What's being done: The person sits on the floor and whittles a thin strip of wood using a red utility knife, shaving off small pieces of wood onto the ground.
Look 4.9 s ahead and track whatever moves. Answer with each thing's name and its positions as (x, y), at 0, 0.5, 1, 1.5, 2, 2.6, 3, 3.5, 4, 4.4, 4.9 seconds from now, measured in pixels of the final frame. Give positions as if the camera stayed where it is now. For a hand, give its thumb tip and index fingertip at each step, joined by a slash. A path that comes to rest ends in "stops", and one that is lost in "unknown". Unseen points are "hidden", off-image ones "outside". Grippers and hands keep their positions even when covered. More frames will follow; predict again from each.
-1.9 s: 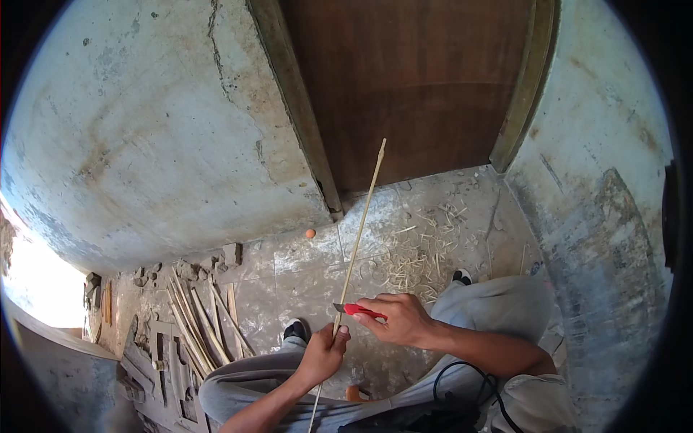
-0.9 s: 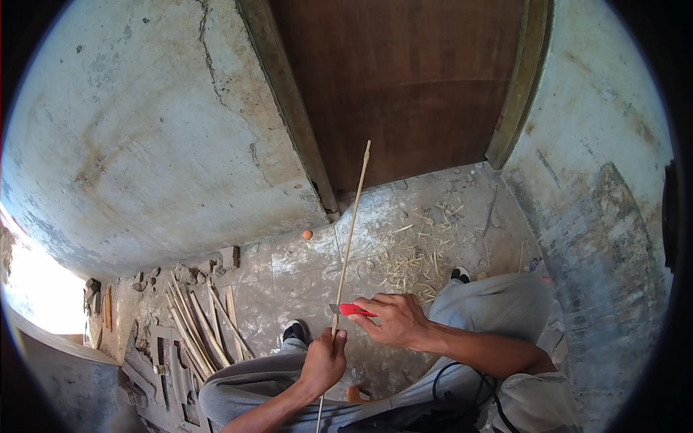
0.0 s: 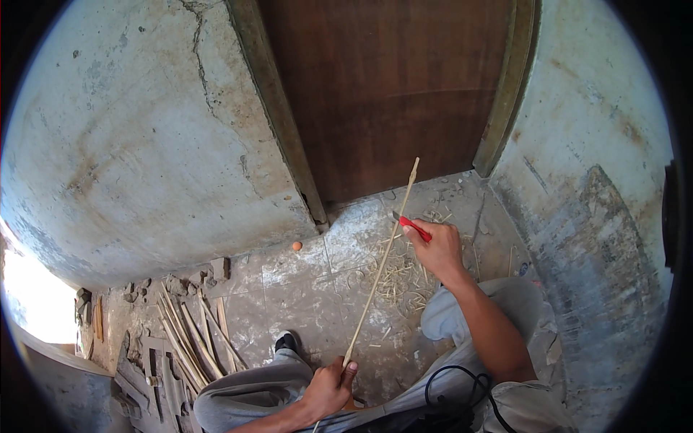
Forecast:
long thin wood strip: (372, 293) (382, 296) (386, 287) (356, 290) (335, 286) (334, 289) (337, 289) (350, 290) (367, 287) (392, 285) (340, 281)
red utility knife: (416, 228) (437, 208) (450, 195) (379, 276) (361, 309) (357, 320) (357, 317) (375, 284) (400, 249) (449, 201) (364, 305)
left hand: (356, 364)/(345, 374) (358, 373)/(348, 380) (355, 369)/(351, 375) (338, 342)/(355, 346) (318, 331)/(340, 340) (319, 332)/(339, 345) (322, 333)/(341, 348) (330, 341)/(347, 358) (338, 349)/(354, 368) (345, 352)/(360, 371) (323, 338)/(337, 352)
right hand: (409, 228)/(411, 222) (432, 205)/(434, 202) (447, 192)/(448, 194) (372, 278)/(372, 268) (352, 317)/(355, 303) (349, 327)/(351, 312) (351, 324)/(354, 307) (366, 289)/(371, 276) (390, 250)/(396, 240) (443, 199)/(447, 199) (355, 312)/(359, 298)

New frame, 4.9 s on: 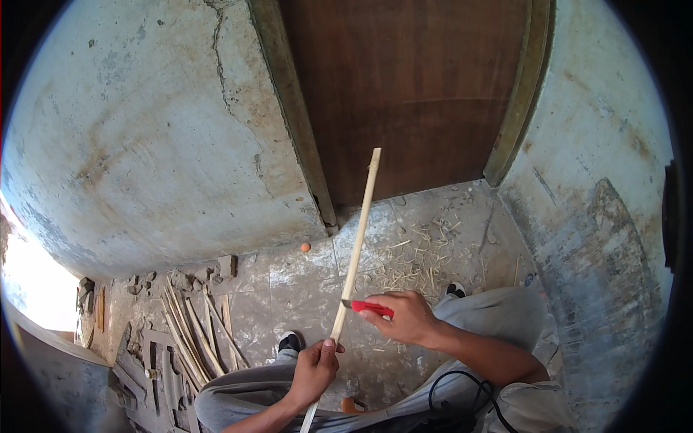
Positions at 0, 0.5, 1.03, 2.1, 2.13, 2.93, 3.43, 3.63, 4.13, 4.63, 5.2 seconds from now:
long thin wood strip: (350, 284) (341, 287) (336, 284) (336, 287) (336, 287) (337, 283) (347, 294) (348, 290) (344, 290) (340, 291) (354, 295)
red utility knife: (372, 309) (365, 321) (363, 327) (362, 328) (362, 328) (361, 327) (370, 312) (372, 309) (363, 323) (364, 322) (378, 296)
right hand: (364, 315)/(368, 302) (360, 328)/(362, 314) (356, 334)/(359, 320) (357, 334)/(359, 319) (357, 333)/(359, 318) (354, 334)/(356, 318) (361, 320)/(363, 306) (363, 317)/(366, 303) (357, 329)/(360, 315) (358, 328)/(362, 313) (369, 302)/(373, 291)

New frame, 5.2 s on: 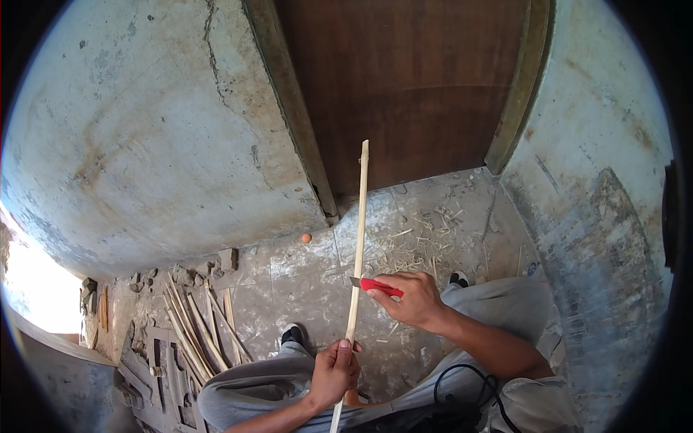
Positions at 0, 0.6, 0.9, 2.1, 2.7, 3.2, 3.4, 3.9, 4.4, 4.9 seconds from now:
long thin wood strip: (356, 287) (355, 285) (356, 284) (348, 307) (348, 310) (358, 331) (354, 335) (342, 336) (331, 337) (332, 339)
red utility knife: (381, 288) (382, 281) (382, 276) (383, 264) (382, 266) (418, 227) (415, 227) (413, 225) (406, 229) (409, 231)
left hand: (347, 340)/(361, 352) (345, 340)/(358, 352) (346, 340)/(359, 353) (327, 369)/(335, 386) (329, 374)/(336, 392) (325, 399)/(338, 404) (319, 405)/(330, 408) (307, 404)/(318, 409) (297, 409)/(306, 413) (296, 414)/(302, 416)

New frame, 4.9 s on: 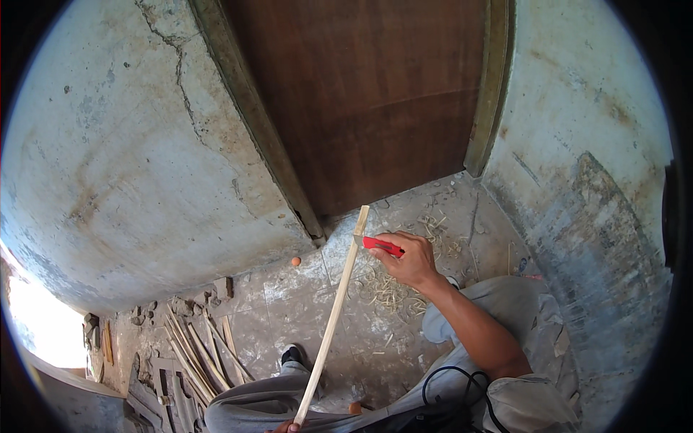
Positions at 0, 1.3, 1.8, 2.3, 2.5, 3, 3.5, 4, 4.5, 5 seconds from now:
long thin wood strip: (323, 354) (332, 360) (332, 361) (333, 360) (335, 360) (335, 363) (337, 363) (332, 363) (335, 367) (326, 360)
red utility knife: (383, 246) (392, 241) (395, 243) (399, 248) (399, 248) (389, 247) (394, 245) (389, 247) (387, 247) (401, 233)
left hand: (296, 426)/(302, 428) (301, 428)/(306, 431) (299, 429)/(308, 431) (294, 428)/(309, 432) (297, 429)/outside (300, 427)/(315, 431) (301, 427)/(317, 432) (298, 428)/outside (300, 428)/outside (298, 422)/(315, 430)
right hand: (373, 251)/(379, 240) (378, 245)/(379, 249) (380, 243)/(379, 256) (384, 238)/(381, 246) (384, 238)/(381, 245) (388, 249)/(388, 239) (383, 244)/(384, 242) (371, 253)/(378, 249) (379, 249)/(382, 250) (385, 239)/(385, 243)

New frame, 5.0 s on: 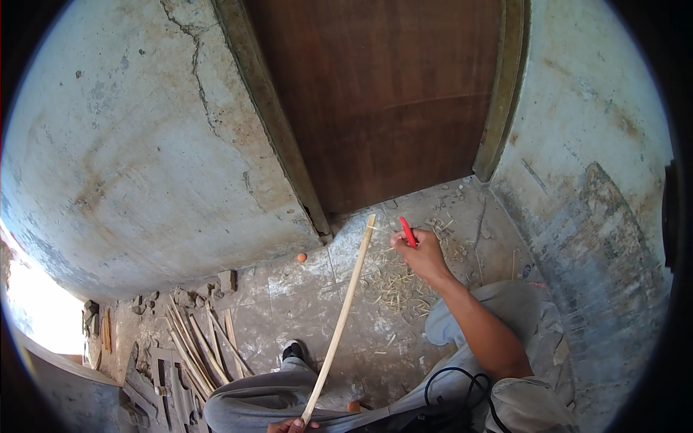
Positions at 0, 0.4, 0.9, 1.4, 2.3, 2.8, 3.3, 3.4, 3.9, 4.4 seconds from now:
long thin wood strip: (329, 357) (320, 353) (304, 323) (320, 284) (328, 293) (333, 297) (333, 296) (333, 297) (336, 296) (356, 299)
red utility knife: (409, 234) (450, 218) (407, 241) (391, 259) (350, 324) (350, 327) (349, 325) (350, 324) (353, 311) (384, 264)
left hand: (299, 419)/(315, 427) (282, 416)/(284, 414) (289, 390)/(300, 397) (317, 322)/(326, 328) (321, 336)/(337, 342) (329, 340)/(340, 348) (330, 343)/(335, 348) (331, 343)/(335, 349) (334, 346)/(336, 351) (344, 361)/(346, 368)
right hand: (394, 239)/(393, 243) (432, 213)/(431, 213) (398, 248)/(410, 237) (386, 271)/(393, 270) (345, 330)/(346, 312) (344, 333)/(348, 321) (344, 332)/(350, 319) (345, 330)/(350, 317) (347, 316)/(354, 303) (373, 268)/(382, 260)

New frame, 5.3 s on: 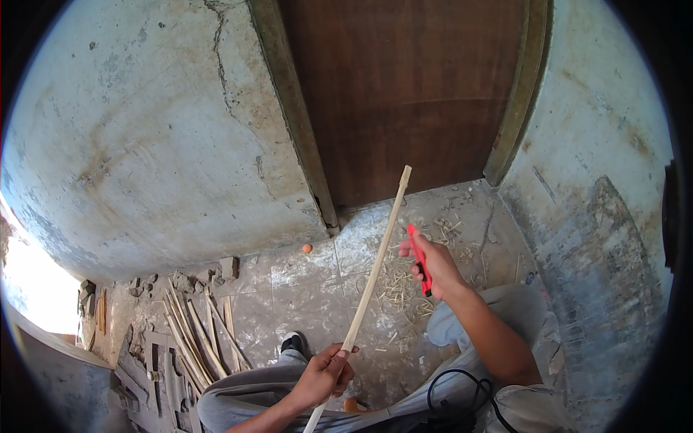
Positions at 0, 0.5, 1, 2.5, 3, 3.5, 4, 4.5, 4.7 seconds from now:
long thin wood strip: (367, 294) (350, 281) (353, 294) (344, 287) (343, 288) (341, 287) (343, 292) (359, 295) (358, 298)
red utility knife: (420, 259) (403, 262) (407, 258) (365, 310) (364, 307) (363, 305) (368, 295) (390, 265) (389, 265)
left hand: (344, 352)/(358, 353) (337, 343)/(344, 339) (338, 345)/(345, 345) (332, 339)/(345, 342) (333, 339)/(345, 342) (334, 338)/(344, 341) (336, 340)/(347, 344) (345, 350)/(357, 352) (344, 351)/(356, 354)
right hand: (416, 234)/(404, 249) (398, 267)/(408, 259) (402, 267)/(410, 257) (358, 318)/(367, 310) (358, 314)/(366, 305) (357, 311)/(365, 301) (359, 302)/(369, 295) (381, 267)/(392, 264) (379, 268)/(392, 265)

